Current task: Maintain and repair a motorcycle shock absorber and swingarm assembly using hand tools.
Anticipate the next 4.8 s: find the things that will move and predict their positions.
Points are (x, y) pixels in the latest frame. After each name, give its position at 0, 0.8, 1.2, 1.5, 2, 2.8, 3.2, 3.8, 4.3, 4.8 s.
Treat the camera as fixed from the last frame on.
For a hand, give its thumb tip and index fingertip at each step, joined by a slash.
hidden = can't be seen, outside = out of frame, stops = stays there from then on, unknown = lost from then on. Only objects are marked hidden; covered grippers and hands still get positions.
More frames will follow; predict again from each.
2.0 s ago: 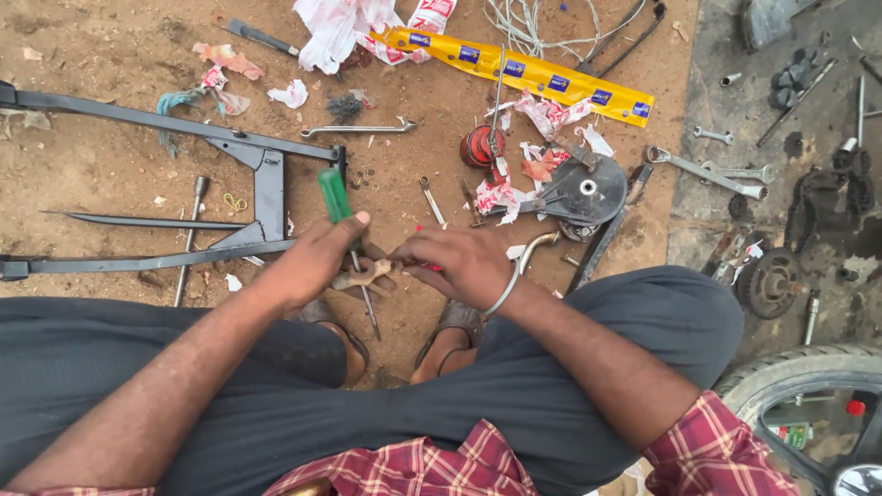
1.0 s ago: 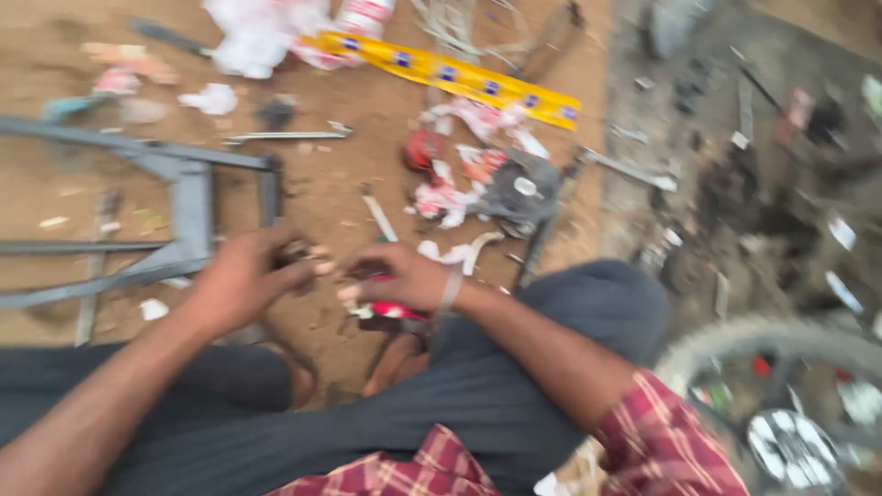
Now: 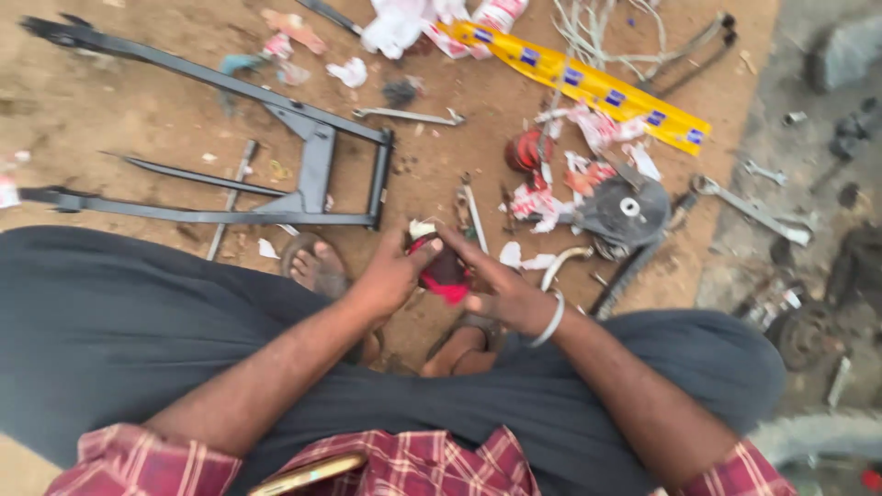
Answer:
red, maroon and white rag: (438, 265) (473, 216) (474, 327) (438, 264) (428, 314) (542, 273) (604, 281) (852, 180) (719, 108) (688, 112)
black U-shaped rubber chain slider: (686, 58) (686, 58) (686, 58) (686, 58) (686, 58) (686, 58) (686, 58) (686, 58) (686, 58) (751, 84)
left hand: (439, 243)/(436, 230) (460, 290)/(448, 205) (461, 483)/(466, 320) (426, 269)/(438, 259) (432, 299)/(427, 276) (453, 298)/(452, 283) (425, 295)/(432, 259) (335, 225)/(339, 190) (347, 259)/(353, 205) (354, 251)/(348, 189)
right hand: (465, 300)/(449, 227) (509, 268)/(482, 212) (473, 395)/(429, 335) (453, 304)/(449, 279) (433, 333)/(436, 275) (511, 278)/(530, 279) (584, 302)/(579, 268) outside (720, 108)/(749, 90) (696, 122)/(696, 97)

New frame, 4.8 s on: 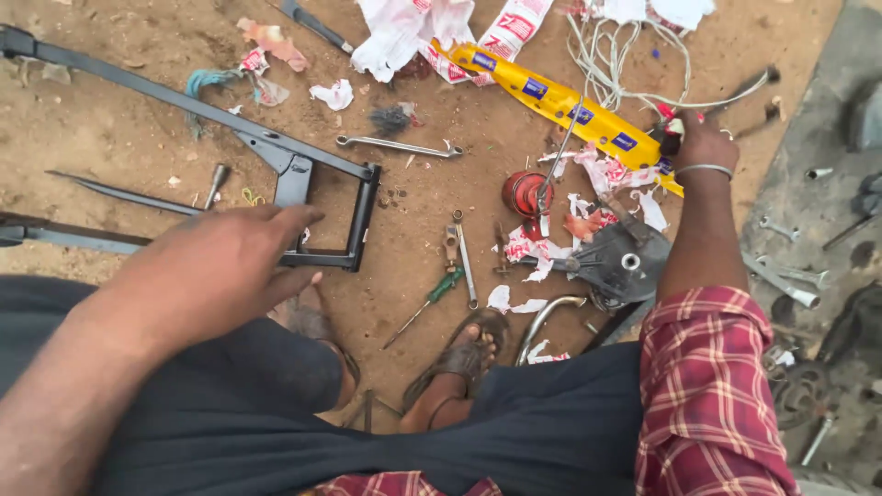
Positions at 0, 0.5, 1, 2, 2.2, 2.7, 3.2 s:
red, maroon and white rag: (670, 131) (815, 76) (554, 264) (515, 309) (509, 309) (517, 293) (606, 242)
black U-shaped rubber chain slider: (733, 107) (767, 55) (482, 297) (473, 312) (466, 309) (458, 282) (430, 262)
left hand: (317, 276)/(313, 205) (355, 236)/(350, 169) (520, 291)/(563, 193) (469, 332)/(491, 271) (477, 358)/(491, 298) (478, 322)/(484, 281) (398, 247)/(401, 232)
right hand: (677, 141)/(679, 116) (782, 93)/(815, 63) (564, 294)/(561, 218) (502, 340)/(498, 267) (491, 344)/(483, 285) (506, 319)/(503, 266) (606, 256)/(602, 228)

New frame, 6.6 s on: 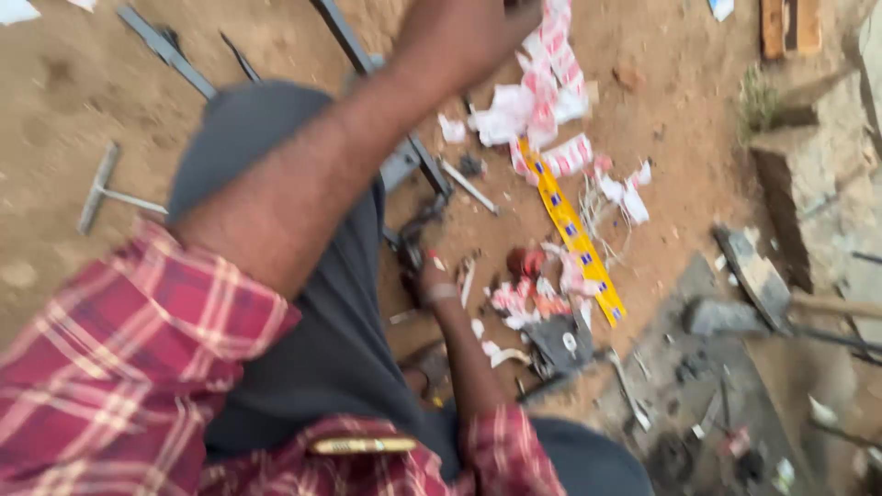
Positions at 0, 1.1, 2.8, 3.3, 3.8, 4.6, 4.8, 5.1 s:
red, maroon and white rag: (418, 258) (423, 283) (423, 283) (423, 283) (423, 283) (422, 271) (492, 242) (541, 202)
black U-shaped rubber chain slider: (425, 220) (519, 178) (425, 244) (512, 228) (470, 205) (512, 210) stops
right hand: (427, 255)/(433, 252) (458, 236)/(502, 221) (435, 265)/(447, 247) (530, 243)/(563, 255) (482, 248)/(465, 246) (433, 278)/(440, 262) (517, 225)/(493, 233) (584, 225)/(511, 187)

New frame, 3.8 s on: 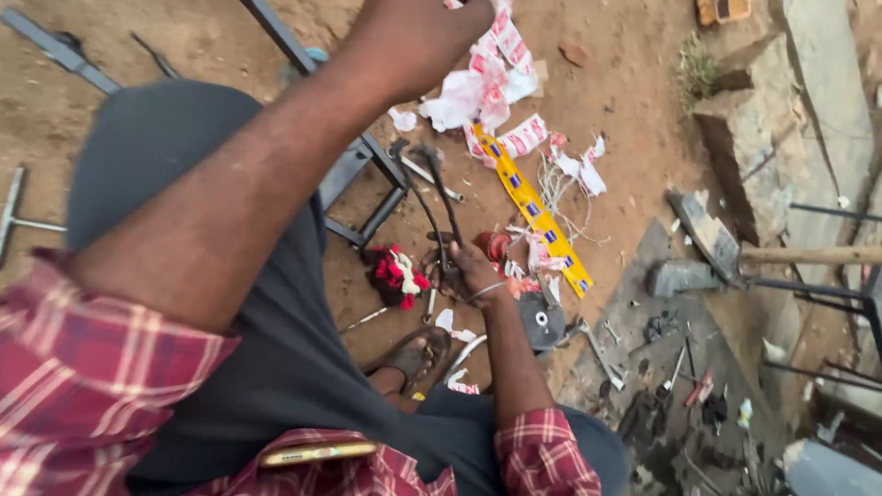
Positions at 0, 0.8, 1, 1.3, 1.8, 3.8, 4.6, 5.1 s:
green-handled screwdriver: (369, 317) (369, 317) (369, 317) (369, 317) (369, 317) (369, 317) (486, 253) (633, 226)
red, maroon and white rag: (395, 274) (391, 269) (458, 235) (499, 195) (462, 231) (528, 342) (510, 348) (510, 348)
black U-shaped rubber chain slider: (434, 200) (486, 205) stops
black motorcycle swingarm: (340, 174) (340, 174) (340, 174) (340, 174) (340, 174) (469, 145) (545, 168) (593, 146)
left hand: (491, 13)/(470, 19) (494, 113)/(488, 87) (478, 179)/(478, 147) (487, 241)/(515, 188) (458, 250)/(465, 233) (501, 136)/(505, 118) (586, 201)/(602, 147) (597, 191)/(616, 119)
right hand: (450, 243)/(433, 242) (404, 275)/(409, 258) (482, 215)/(459, 225) (547, 212)/(473, 180) (421, 219)/(457, 173) (492, 350)/(504, 329) (495, 286)/(501, 277) (665, 303)/(685, 263)

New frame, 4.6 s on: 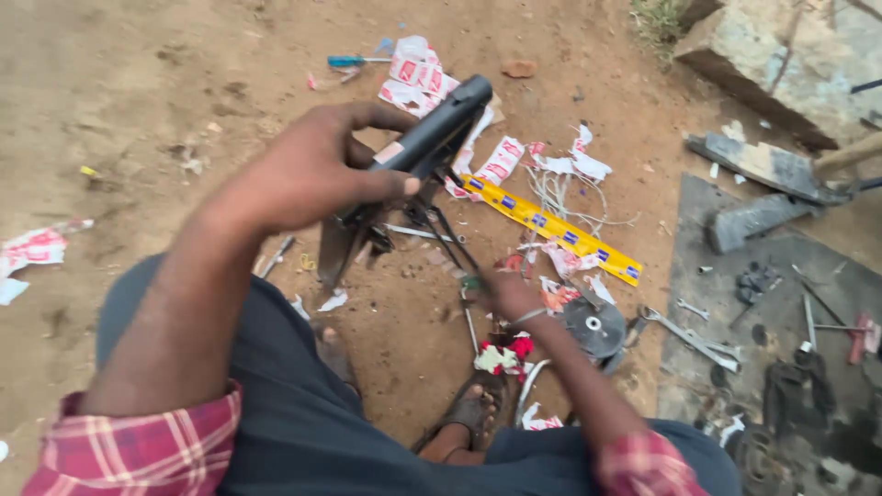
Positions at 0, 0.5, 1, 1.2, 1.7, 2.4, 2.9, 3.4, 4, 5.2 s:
green-handled screwdriver: (466, 271) (516, 189) (526, 164) (516, 193) (514, 178) (479, 181) (462, 178) (545, 210) (521, 143) (394, 364)
black motorcycle swingarm: (393, 179) (421, 141) (426, 139) (427, 142) (424, 138) (406, 134) (404, 140) (445, 161) (461, 174) (448, 159)
left hand: (404, 192)/(411, 141) (416, 179)/(403, 114) (416, 178)/(403, 124) (426, 189)/(400, 119) (400, 176)/(401, 117) (395, 169)/(388, 115) (390, 181)/(390, 124) (442, 208)/(422, 137) (443, 214)/(435, 164) (440, 187)/(419, 141)
right hand: (476, 298)/(480, 287) (549, 248)/(551, 203) (562, 231)/(549, 191) (527, 243)/(535, 195) (527, 209)/(531, 189) (499, 215)/(502, 195) (472, 216)/(471, 199) (566, 234)/(569, 209) (563, 178)/(575, 169) (470, 319)/(476, 316)

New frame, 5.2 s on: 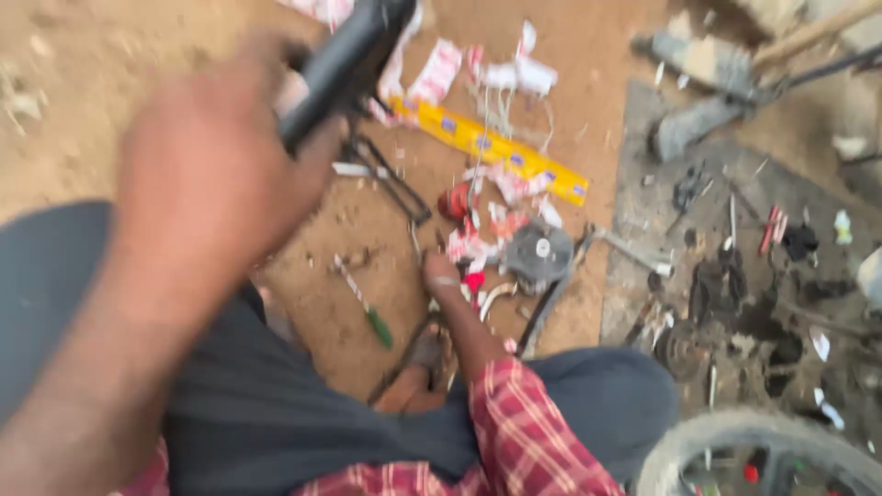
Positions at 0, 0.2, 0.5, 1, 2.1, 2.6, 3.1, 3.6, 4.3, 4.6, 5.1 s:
black motorcycle swingarm: (338, 80) (334, 80) (355, 89) (374, 136) (405, 146) (411, 150) (448, 233) (393, 120) (213, 27) outside outside
silver ring spanner: (416, 245) (417, 241) (473, 168) (376, 212) (516, 295) (637, 323) outside (614, 247) (296, 167) outside outside
left hand: (331, 120)/(285, 56) (327, 141)/(284, 74) (328, 126)/(287, 47) (315, 143)/(307, 103) (408, 206)/(388, 141) (402, 218)/(382, 140) (427, 290)/(426, 213) (375, 168)/(362, 113) (292, 147)/(253, 93) (259, 73)/(243, 2) (277, 72)/(251, 1)
right hand: (421, 261)/(427, 257) (424, 241)/(425, 237) (478, 184)/(470, 174) (411, 185)/(408, 177) (381, 328)/(413, 294) (460, 337)/(440, 313) outside/(777, 232) (669, 265)/(607, 268) (394, 221)/(401, 133) (355, 102)/(352, 24) (379, 61)/outside

